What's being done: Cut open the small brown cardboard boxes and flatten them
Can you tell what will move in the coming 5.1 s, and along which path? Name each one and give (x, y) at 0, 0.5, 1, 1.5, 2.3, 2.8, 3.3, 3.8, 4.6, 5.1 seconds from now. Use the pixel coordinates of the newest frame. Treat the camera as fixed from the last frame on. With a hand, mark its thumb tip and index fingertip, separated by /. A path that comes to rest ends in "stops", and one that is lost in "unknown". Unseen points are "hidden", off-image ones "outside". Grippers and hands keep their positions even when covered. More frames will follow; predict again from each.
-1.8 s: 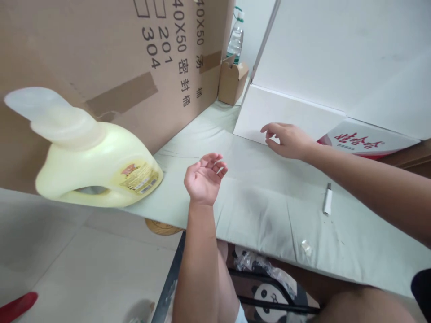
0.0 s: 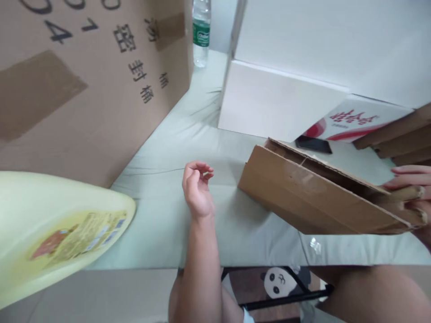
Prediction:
small brown cardboard box: (323, 193) outside outside outside outside (389, 180) outside (412, 187) outside outside
silver utility knife: (333, 176) (333, 176) (333, 176) (333, 176) (333, 176) (333, 176) (333, 176) (333, 176) (330, 183) outside
left hand: (198, 170)/(202, 168) (304, 174)/(294, 166) (357, 218)/(336, 218) (366, 206)/(336, 193) (324, 196)/(318, 194) (278, 177)/(268, 176) unknown
right hand: (395, 196)/(396, 209) (414, 195)/(413, 204) (424, 205)/(400, 196) (395, 206)/(366, 197) (395, 214)/(374, 208) (378, 206)/(333, 182) (423, 222)/(406, 200) (388, 205)/(369, 205) (325, 196)/(319, 190) outside

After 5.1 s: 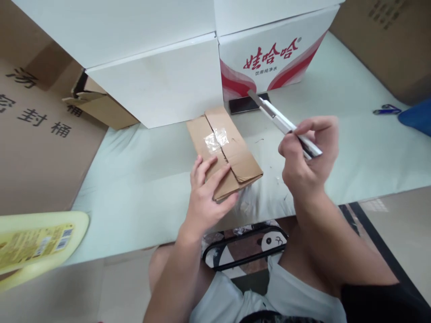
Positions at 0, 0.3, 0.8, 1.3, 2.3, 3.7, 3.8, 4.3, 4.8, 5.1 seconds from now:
small brown cardboard box: (224, 153) (218, 152) (216, 153) (217, 151) (216, 150) (201, 149) (200, 149) (202, 151) (198, 154) (199, 152)
silver utility knife: (284, 124) (237, 154) (231, 156) (234, 158) (277, 129) (253, 133) stops
left hand: (235, 191)/(229, 167) (241, 189)/(234, 166) (240, 189)/(231, 168) (240, 189)/(231, 169) (229, 187)/(216, 166) (177, 171)/(170, 164) (174, 171)/(170, 163) (172, 183)/(175, 163) (169, 190)/(172, 170) (196, 186)/(183, 168)
right hand: (284, 136)/(283, 135) (240, 163)/(232, 156) (235, 163)/(229, 156) (235, 162)/(229, 157) (274, 145)/(273, 132) (246, 155)/(253, 142) (248, 152)/(256, 144) (245, 151)/(248, 153) (239, 161)/(234, 155) (239, 158)/(240, 149)

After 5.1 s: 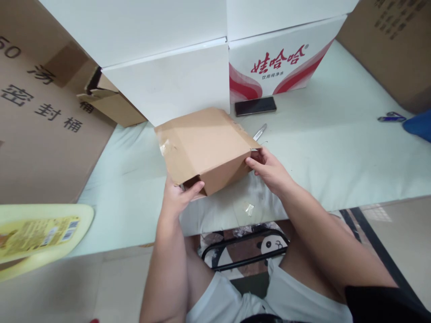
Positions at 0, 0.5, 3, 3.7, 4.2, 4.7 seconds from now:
small brown cardboard box: (205, 151) (208, 146) (207, 187) (197, 155) (194, 151) (193, 127)
left hand: (201, 184)/(189, 165) (188, 171)/(177, 167) (140, 166)/(162, 166) (158, 166)/(159, 165) (160, 163)/(167, 163) (160, 174)/(170, 165)
right hand: (244, 158)/(245, 149) (251, 153)/(251, 155) (250, 171)/(247, 170) (271, 146)/(254, 155) (242, 171)/(242, 171) (241, 189)/(232, 178)

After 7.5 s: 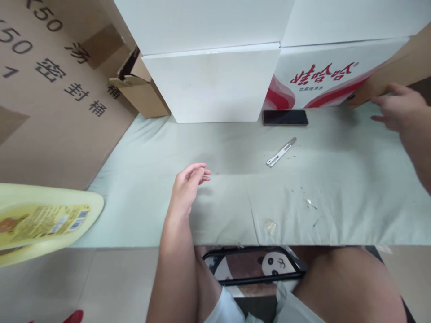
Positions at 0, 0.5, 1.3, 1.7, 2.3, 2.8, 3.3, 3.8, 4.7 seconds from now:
small brown cardboard box: (397, 67) (416, 76) stops
small brown cardboard box: (140, 89) (140, 89) (140, 89) (140, 89) (138, 93) (145, 127) (215, 192) (227, 172) (229, 165)
left hand: (206, 167)/(206, 167) (208, 167)/(207, 168) (192, 169)/(198, 168) (157, 173)/(169, 172) (132, 175)/(142, 174) (101, 184)/(110, 186) (175, 162)/(172, 141) unknown

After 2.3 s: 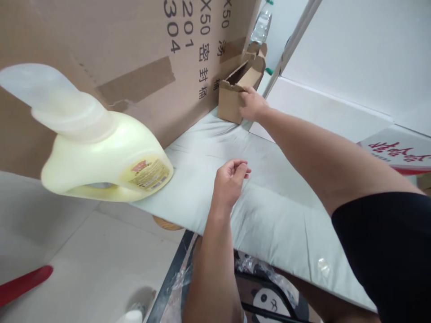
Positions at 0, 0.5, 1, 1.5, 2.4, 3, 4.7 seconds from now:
small brown cardboard box: (237, 92) (251, 125) (325, 211) (328, 197) (326, 191) (316, 200) (297, 182)
left hand: (246, 163)/(248, 165) (229, 159)/(230, 164) (316, 172)/(301, 151) unknown
right hand: (240, 101)/(239, 98) (286, 150)/(272, 143) (411, 269)/(394, 271) (395, 241)/(387, 237) (362, 221)/(361, 211) (375, 234)/(370, 225) (361, 231)/(346, 193)

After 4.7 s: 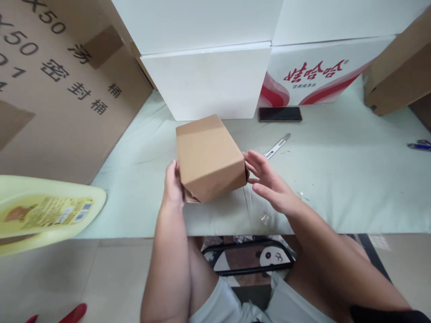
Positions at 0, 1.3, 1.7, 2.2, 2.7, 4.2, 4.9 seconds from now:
small brown cardboard box: (210, 159) (220, 155) (220, 154) (235, 159) (234, 160) (239, 160) (239, 161)
silver utility knife: (277, 147) (277, 147) (259, 158) (280, 141) (264, 169) (252, 171) (266, 179)
left hand: (173, 156)/(190, 152) (212, 171)/(212, 155) (212, 171)/(212, 155) (222, 178)/(228, 160) (224, 180)/(227, 159) (235, 185)/(235, 162) (234, 184)/(235, 163)
right hand: (249, 186)/(245, 152) (260, 166)/(260, 153) (268, 167)/(267, 161) (284, 151)/(281, 142) (273, 191)/(273, 197) (257, 199)/(269, 213) (257, 211)/(265, 214)

